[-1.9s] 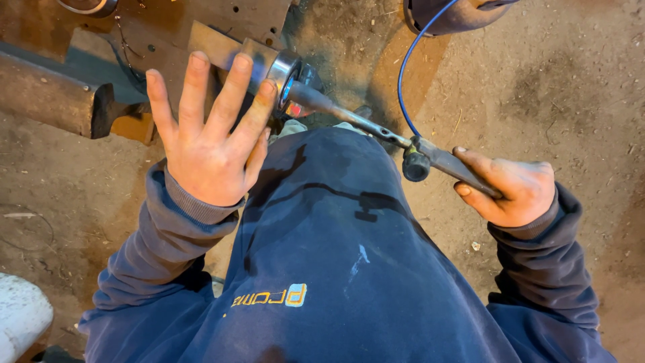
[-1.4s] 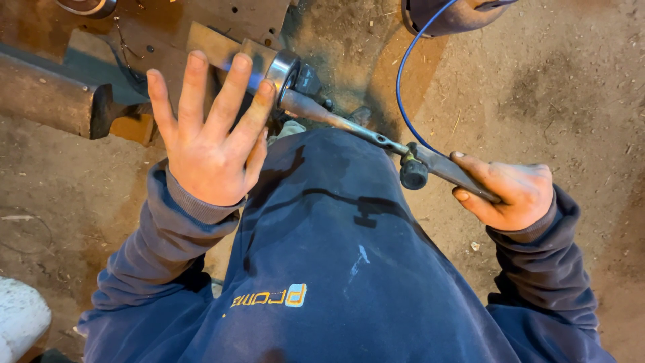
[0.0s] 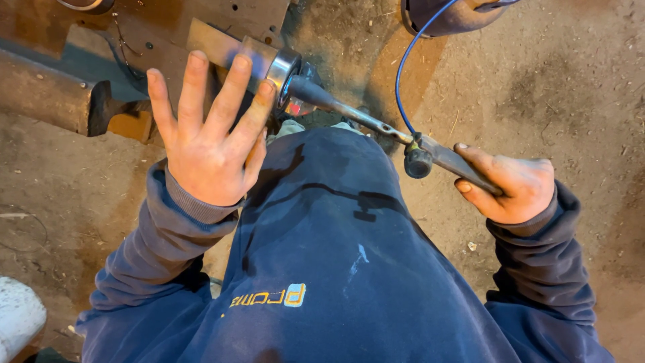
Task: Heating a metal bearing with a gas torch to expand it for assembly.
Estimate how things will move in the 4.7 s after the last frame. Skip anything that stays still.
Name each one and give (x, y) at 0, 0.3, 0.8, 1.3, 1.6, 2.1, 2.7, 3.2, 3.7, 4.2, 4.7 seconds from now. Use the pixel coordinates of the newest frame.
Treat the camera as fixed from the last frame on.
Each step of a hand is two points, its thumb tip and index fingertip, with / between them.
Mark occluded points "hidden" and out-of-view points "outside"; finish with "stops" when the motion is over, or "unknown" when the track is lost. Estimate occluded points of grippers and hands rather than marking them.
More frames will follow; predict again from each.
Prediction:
gas torch with blue hose: (395, 133) (393, 139) (396, 140) (400, 135) (397, 133) (393, 142) (394, 147) (399, 140) (400, 135) (397, 137) (394, 143)
left hand: (260, 129)/(270, 85) (261, 129)/(271, 85) (261, 128)/(271, 84) (290, 167)/(293, 156) (356, 181)/(365, 163) (371, 201)/(394, 154) (370, 213)/(399, 162) (372, 212)/(401, 155) (374, 208)/(404, 152) (374, 206)/(402, 154) (371, 209)/(398, 159)

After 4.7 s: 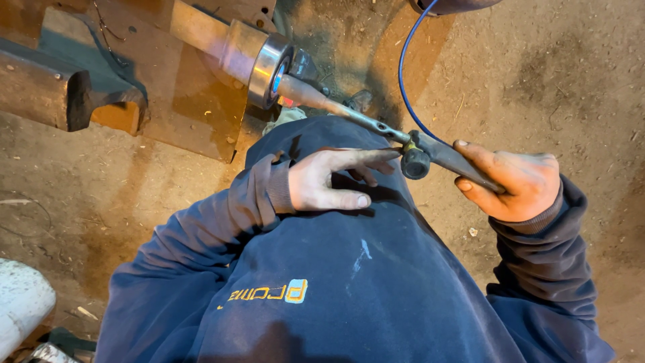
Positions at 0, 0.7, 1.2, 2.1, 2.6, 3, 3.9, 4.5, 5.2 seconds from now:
left hand: (366, 204)/(396, 151) (367, 208)/(400, 152) (371, 206)/(405, 148) (368, 201)/(399, 146) (364, 206)/(394, 152) (363, 210)/(395, 157) (368, 207)/(398, 147) (362, 215)/(392, 155) (273, 136)/(252, 89)

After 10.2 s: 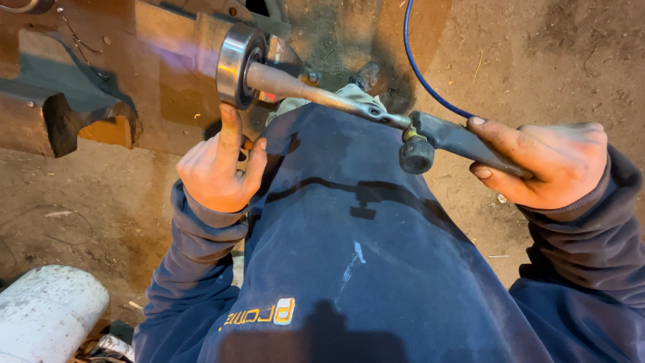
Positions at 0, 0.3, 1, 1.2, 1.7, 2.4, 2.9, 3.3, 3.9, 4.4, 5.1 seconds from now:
left hand: (260, 141)/(223, 96) (265, 149)/(230, 108) (272, 143)/(262, 110) (269, 142)/(260, 110) (265, 143)/(266, 115) (264, 144)/(266, 135) (262, 146)/(261, 139) stops

